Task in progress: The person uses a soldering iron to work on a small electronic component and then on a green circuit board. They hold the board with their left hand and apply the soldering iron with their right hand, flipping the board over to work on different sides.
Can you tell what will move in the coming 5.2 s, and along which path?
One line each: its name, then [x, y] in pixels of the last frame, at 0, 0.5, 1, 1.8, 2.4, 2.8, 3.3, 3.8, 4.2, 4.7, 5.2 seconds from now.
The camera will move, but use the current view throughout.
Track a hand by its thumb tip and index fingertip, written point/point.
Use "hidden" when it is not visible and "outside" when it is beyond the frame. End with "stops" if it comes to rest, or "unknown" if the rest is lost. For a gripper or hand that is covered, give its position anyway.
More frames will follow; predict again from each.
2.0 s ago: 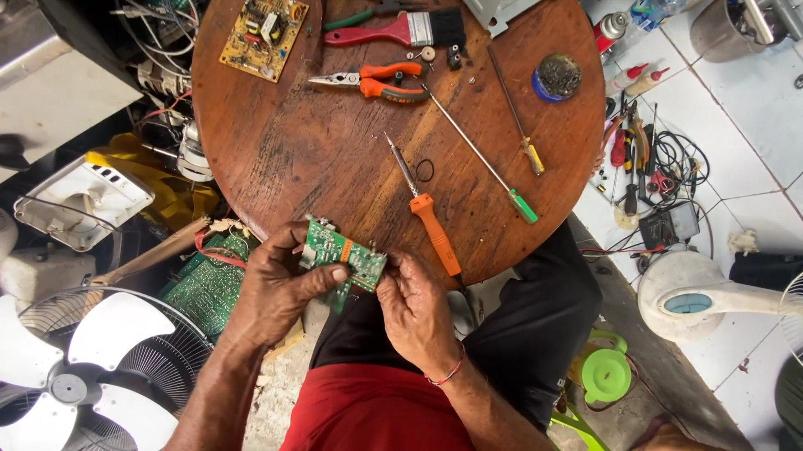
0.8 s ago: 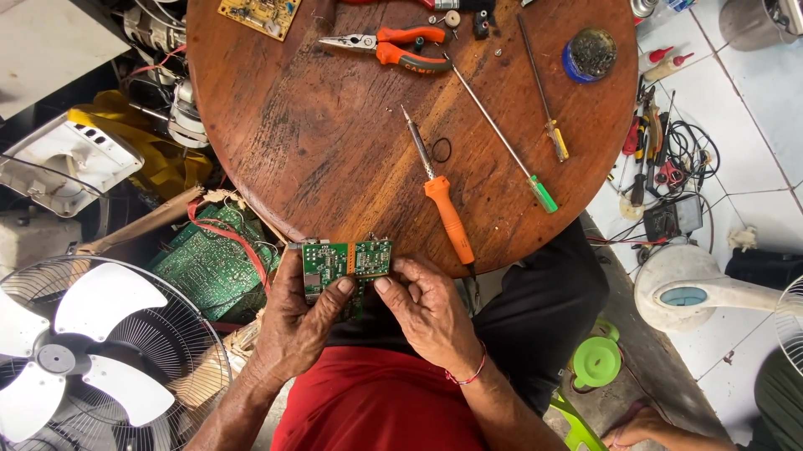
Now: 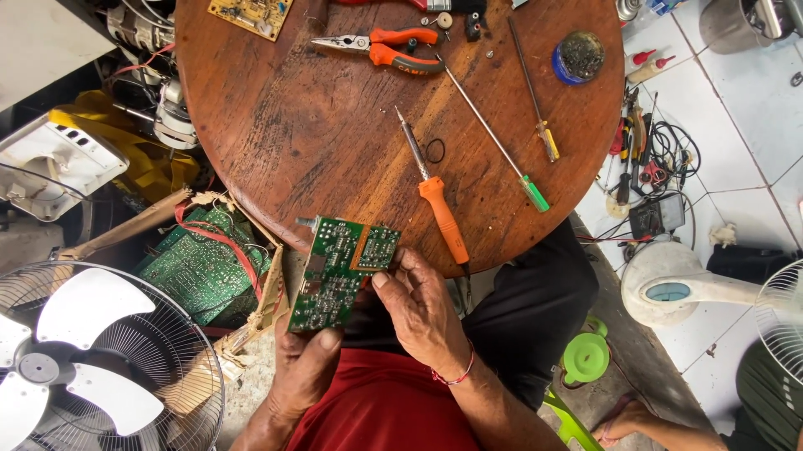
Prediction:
green circuit board: [339, 268] [300, 240] [284, 189] [278, 182] [282, 186] [281, 184] stops
orange-handled soldering iron: [430, 189] [430, 189] [434, 190] [437, 267] [406, 262] [405, 257] [408, 256] [400, 262] [402, 256] [401, 257] [389, 261]
left hand: [340, 331]/[352, 295] [317, 273]/[319, 250] [295, 216]/[292, 246] [282, 207]/[290, 188] [286, 208]/[294, 197] [285, 208]/[294, 194] stops
right hand: [377, 277]/[365, 265] [407, 280]/[402, 258] [472, 231]/[422, 214] [457, 318]/[459, 286] [427, 304]/[426, 276] [427, 300]/[424, 272] [433, 293]/[428, 267] [421, 303]/[418, 277] [425, 293]/[423, 267] [421, 298]/[421, 272] [404, 305]/[404, 278]

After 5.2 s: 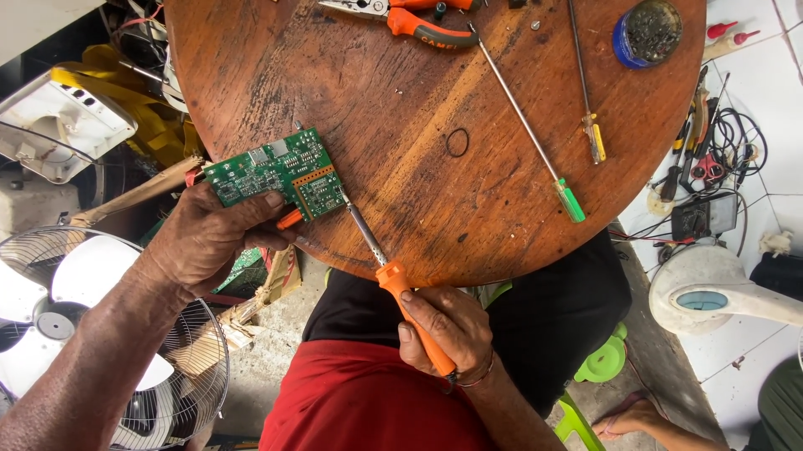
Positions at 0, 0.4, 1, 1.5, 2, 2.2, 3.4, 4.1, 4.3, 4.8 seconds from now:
orange-handled soldering iron: [390, 276] [385, 276] [382, 277] [373, 279] [398, 272] [392, 280] [421, 267] [411, 266] [410, 264] [404, 274]
left hand: [279, 201]/[287, 184] [281, 202]/[289, 184] [279, 202]/[290, 187] [281, 200]/[288, 202] [282, 200]/[284, 215] [279, 200]/[289, 191] [279, 198]/[287, 205] [280, 200]/[285, 196] stops
right hand: [404, 325]/[406, 295] [396, 328]/[402, 298] [391, 327]/[401, 296] [374, 332]/[378, 301] [398, 325]/[405, 296] [405, 332]/[412, 300] [449, 309]/[446, 282] [441, 309]/[436, 282] [439, 306]/[434, 280] [427, 321]/[429, 292]

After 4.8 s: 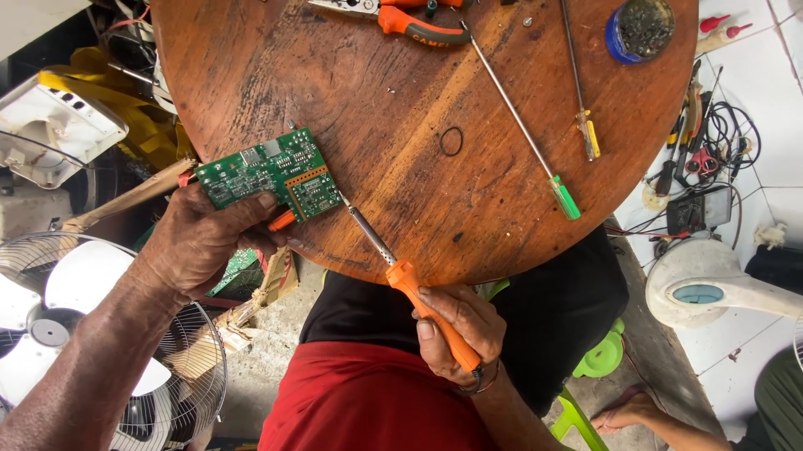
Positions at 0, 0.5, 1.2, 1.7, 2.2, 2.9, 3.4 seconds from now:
orange-handled soldering iron: [400, 274] [392, 277] [401, 289] [381, 283] [374, 285] [399, 279] [388, 275]
left hand: [273, 200]/[278, 198] [274, 201]/[283, 197] [273, 200]/[283, 199] [276, 199]/[280, 203] [275, 200]/[284, 213] stops
right hand: [424, 321]/[425, 292] [410, 326]/[416, 296] [417, 342]/[428, 314] [392, 336]/[397, 304] [379, 335]/[388, 305] [415, 335]/[421, 303] [403, 325]/[404, 295]

